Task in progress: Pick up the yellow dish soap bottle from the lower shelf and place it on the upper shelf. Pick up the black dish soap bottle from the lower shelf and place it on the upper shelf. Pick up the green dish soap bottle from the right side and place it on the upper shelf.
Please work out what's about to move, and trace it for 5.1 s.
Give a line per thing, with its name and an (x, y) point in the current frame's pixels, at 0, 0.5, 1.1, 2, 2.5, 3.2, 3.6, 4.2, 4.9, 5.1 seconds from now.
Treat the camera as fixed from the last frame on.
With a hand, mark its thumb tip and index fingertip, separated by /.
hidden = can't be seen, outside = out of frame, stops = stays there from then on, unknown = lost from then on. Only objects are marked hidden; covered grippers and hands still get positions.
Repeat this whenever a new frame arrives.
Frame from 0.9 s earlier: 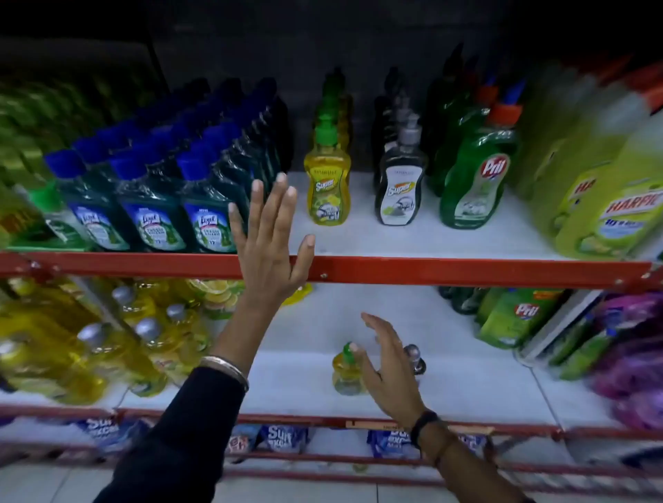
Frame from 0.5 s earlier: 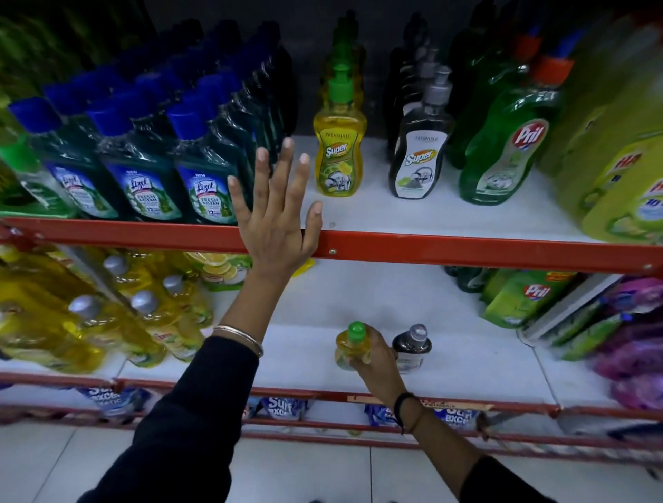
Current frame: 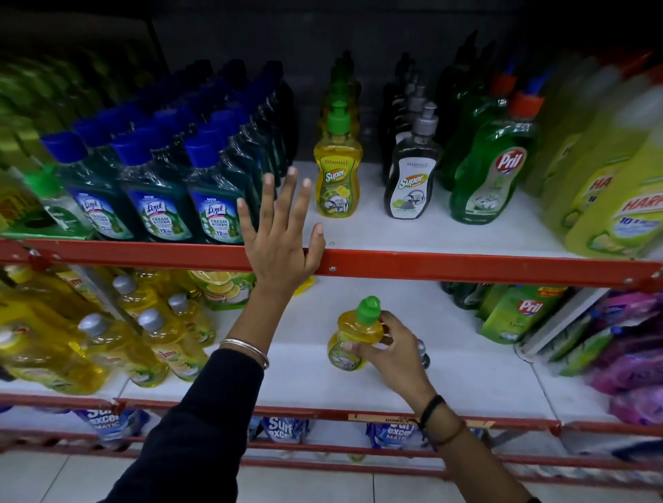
yellow dish soap bottle with green cap: (354, 339) (395, 223) (339, 196) (346, 195) stops
black dish soap bottle with grey cap: (422, 356) (422, 356) (422, 356) (411, 369) (419, 358) (440, 196) (423, 201) stops
left hand: (316, 216)/(301, 174) (315, 218)/(297, 176) (315, 220)/(300, 179) (314, 223)/(301, 182) (313, 223)/(303, 181) (312, 223)/(301, 182) (311, 225)/(302, 184) (400, 208)/(382, 155) stops
right hand: (345, 346)/(359, 318) (391, 215)/(407, 184) (326, 187)/(347, 165) (406, 379)/(410, 345) (414, 364)/(419, 334) (437, 190)/(448, 158) (418, 195)/(437, 155) outside outside outside

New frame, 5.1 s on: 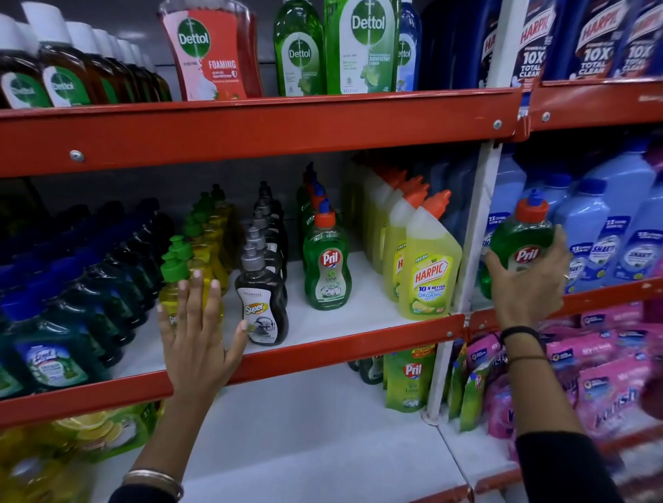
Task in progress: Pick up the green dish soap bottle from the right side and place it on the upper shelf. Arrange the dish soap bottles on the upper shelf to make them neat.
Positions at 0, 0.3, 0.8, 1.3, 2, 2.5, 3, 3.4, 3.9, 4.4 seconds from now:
green Pril dish soap bottle: (518, 255) (483, 256) (337, 280) (332, 286) stops
left hand: (240, 313)/(208, 275) (239, 314)/(207, 275) (237, 313)/(205, 275) (259, 320)/(244, 289) (299, 293)/(306, 263) (268, 319)/(276, 289) (215, 303)/(237, 268) (201, 308)/(236, 272) (181, 328)/(207, 286) (90, 326)/(146, 282)
right hand: (488, 248)/(560, 227) (447, 250)/(521, 223) (304, 276)/(358, 242) (362, 266)/(365, 261) (393, 278)/(350, 280) (381, 304)/(354, 298) (293, 292)/(279, 279) (296, 291)/(272, 276) (277, 325)/(273, 297) (198, 310)/(203, 290)

